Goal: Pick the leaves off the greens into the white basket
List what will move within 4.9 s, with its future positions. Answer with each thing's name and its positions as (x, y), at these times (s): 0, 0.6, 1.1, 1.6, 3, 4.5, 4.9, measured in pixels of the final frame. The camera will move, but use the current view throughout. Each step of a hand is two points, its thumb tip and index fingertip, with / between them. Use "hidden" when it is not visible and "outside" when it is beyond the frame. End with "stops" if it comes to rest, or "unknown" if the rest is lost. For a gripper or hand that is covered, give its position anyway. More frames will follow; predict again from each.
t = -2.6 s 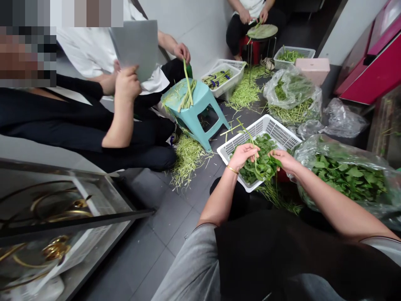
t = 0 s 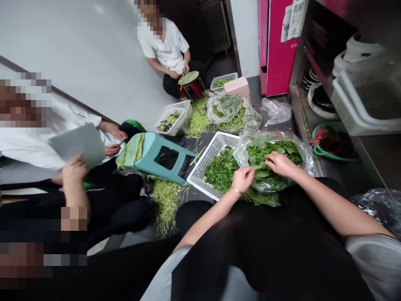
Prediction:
thin leafy green sprig: hidden hidden (249, 170) (258, 164) (268, 136) hidden hidden
left hand: (255, 181)/(256, 181) (251, 168)/(250, 170) (243, 166)/(242, 167) (230, 156)/(230, 150) (220, 162)/(216, 163) unknown
right hand: (264, 158)/(262, 156) (267, 171)/(263, 170) (257, 167)/(254, 162) (261, 162)/(259, 164) (272, 145)/(273, 148) (273, 172)/(279, 173) (269, 162)/(271, 163)

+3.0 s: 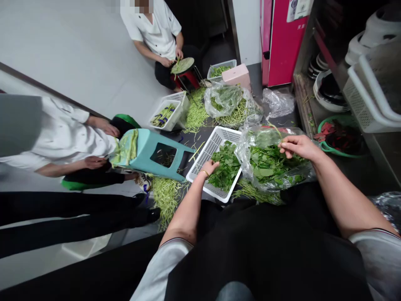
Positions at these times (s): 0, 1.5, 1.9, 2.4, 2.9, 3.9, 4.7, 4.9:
thin leafy green sprig: hidden hidden hidden hidden hidden (273, 162) (247, 168) (246, 168)
right hand: (282, 144)/(282, 147) (278, 171)/(285, 171) (277, 163)/(279, 163) (257, 186)/(259, 187) (278, 161)/(276, 161) (264, 155)/(267, 155) (246, 166)/(249, 165) (249, 163)/(252, 163)

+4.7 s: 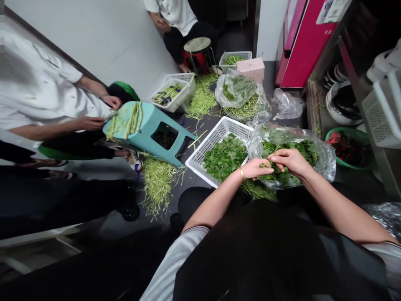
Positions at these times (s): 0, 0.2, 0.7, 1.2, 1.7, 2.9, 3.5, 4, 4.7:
left hand: (276, 171)/(270, 173) (263, 163)/(260, 170) (217, 155)/(215, 158) (252, 155)/(253, 151) (236, 156)/(235, 152) (275, 153)/(266, 153) (234, 166)/(231, 164) (233, 161)/(235, 158) (276, 159)/(277, 159)
right hand: (270, 159)/(270, 159) (275, 157)/(275, 157) (267, 184)/(264, 182) (295, 152)/(299, 156) (277, 169)/(275, 165) (285, 152)/(280, 145) (248, 173)/(251, 180) (288, 157)/(287, 155) (297, 159)/(293, 149)

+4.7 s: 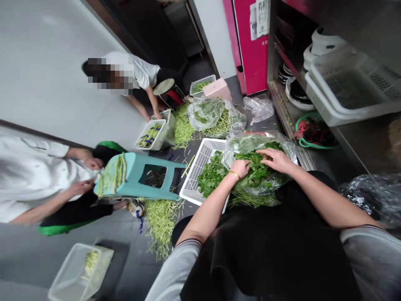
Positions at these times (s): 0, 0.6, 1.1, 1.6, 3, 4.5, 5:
bunch of leafy green stalks: (256, 166) (255, 165) (241, 169) (209, 187) (189, 183) (195, 189) (194, 188)
left hand: (248, 166)/(250, 165) (254, 169)/(252, 162) (234, 172)/(236, 169) (202, 177)/(208, 168) (181, 171)/(185, 173) (168, 170)/(177, 173) (185, 172)/(187, 175)
right hand: (262, 161)/(257, 153) (261, 157)/(257, 155) (258, 155)/(255, 150) (200, 170)/(206, 168) (187, 177)/(193, 179) (184, 181)/(189, 181) (187, 175)/(192, 176)

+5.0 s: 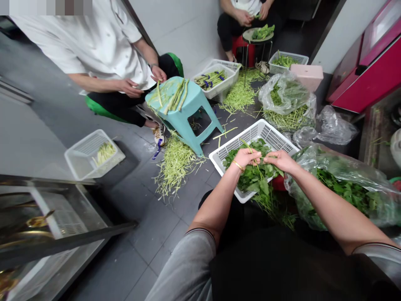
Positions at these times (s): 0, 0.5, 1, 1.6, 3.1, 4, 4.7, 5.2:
bunch of leafy green stalks: (261, 174) (260, 165) (261, 169) (267, 181) (286, 193) (269, 183) (270, 194) (271, 207)
left hand: (263, 151)/(259, 155) (255, 143)/(254, 147) (252, 142)/(252, 145) (266, 159)/(261, 162) (262, 167)/(258, 166) (257, 161)/(252, 163) (265, 165)/(255, 170) (271, 186)/(261, 189)
right hand: (264, 157)/(265, 160) (253, 159)/(254, 160) (260, 161)/(262, 162) (266, 161)/(266, 165) (291, 184)/(288, 184) (268, 173)/(269, 175) (267, 185)/(266, 183) (268, 194)/(268, 195)

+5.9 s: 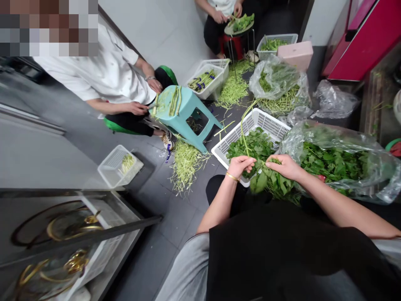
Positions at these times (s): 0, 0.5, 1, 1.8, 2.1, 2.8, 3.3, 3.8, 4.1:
bunch of leafy green stalks: (268, 177) (269, 175) (305, 158) (280, 185) (279, 185) (267, 175) (256, 166) (248, 146) (252, 143)
left hand: (256, 160)/(255, 163) (262, 168)/(261, 169) (267, 185)/(258, 187) (273, 173)/(272, 171) (269, 172)/(270, 171) (252, 166)/(255, 154) (243, 159)/(242, 147) (243, 158)/(242, 149) (250, 164)/(252, 157)
right hand: (265, 164)/(266, 167) (264, 161)/(266, 164) (299, 146)/(299, 148) (276, 169)/(274, 169) (268, 174)/(270, 176) (261, 162)/(262, 164) (245, 158)/(245, 157) (245, 143)/(247, 137) (255, 163)/(263, 167)

